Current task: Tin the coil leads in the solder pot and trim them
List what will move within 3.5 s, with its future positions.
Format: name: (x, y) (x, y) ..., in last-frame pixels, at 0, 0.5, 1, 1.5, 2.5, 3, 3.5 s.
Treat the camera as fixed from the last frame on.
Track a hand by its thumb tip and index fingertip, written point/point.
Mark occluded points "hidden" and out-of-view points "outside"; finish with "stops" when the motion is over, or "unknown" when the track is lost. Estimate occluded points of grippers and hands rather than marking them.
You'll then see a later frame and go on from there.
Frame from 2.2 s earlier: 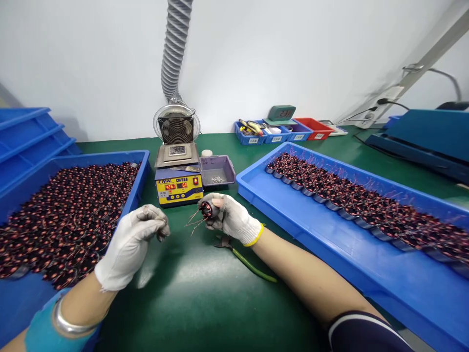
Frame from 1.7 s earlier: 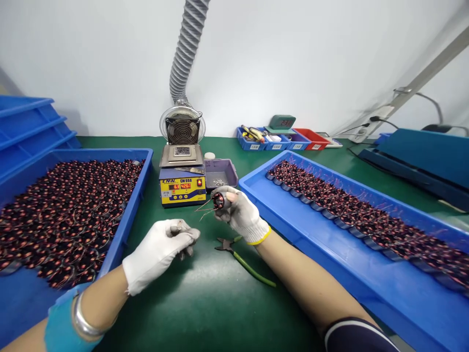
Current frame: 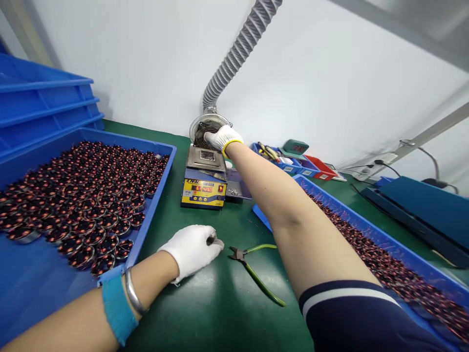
copper-wound coil with wire leads: (206, 139) (206, 139) (226, 133) (233, 141) (244, 150) (249, 155) (328, 229)
right hand: (205, 132)/(214, 131) (205, 131)/(214, 132) (224, 116)/(224, 128) (238, 125)/(238, 138) unknown

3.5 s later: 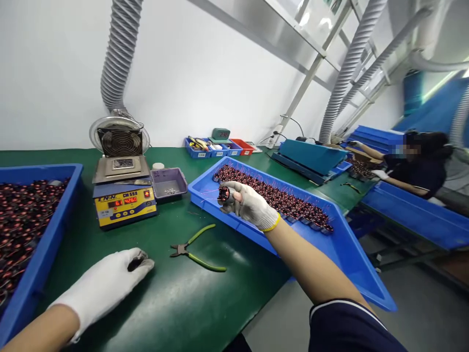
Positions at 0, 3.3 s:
right hand: (233, 194)/(222, 184) (166, 302)/(146, 299)

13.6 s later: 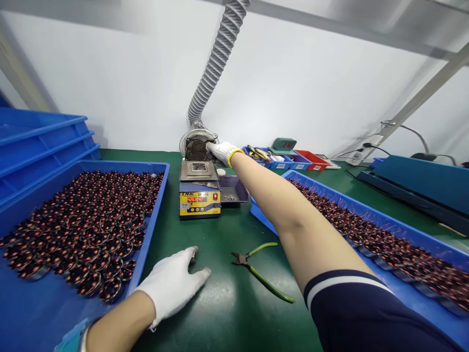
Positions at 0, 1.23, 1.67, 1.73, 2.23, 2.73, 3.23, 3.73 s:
copper-wound coil with wire leads: hidden hidden outside outside outside (202, 262) (200, 257) (199, 256)

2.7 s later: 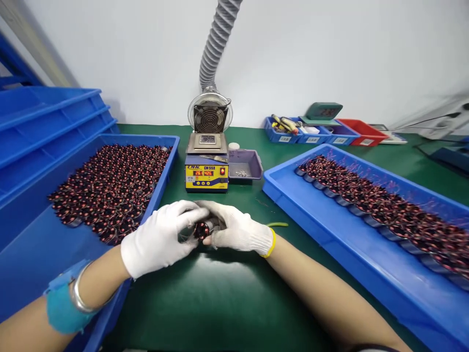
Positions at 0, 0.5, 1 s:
left hand: (192, 237)/(207, 209) (204, 216)/(185, 236) (165, 186)/(170, 200)
right hand: (204, 242)/(190, 203) (195, 241)/(196, 215) (192, 243)/(199, 216)

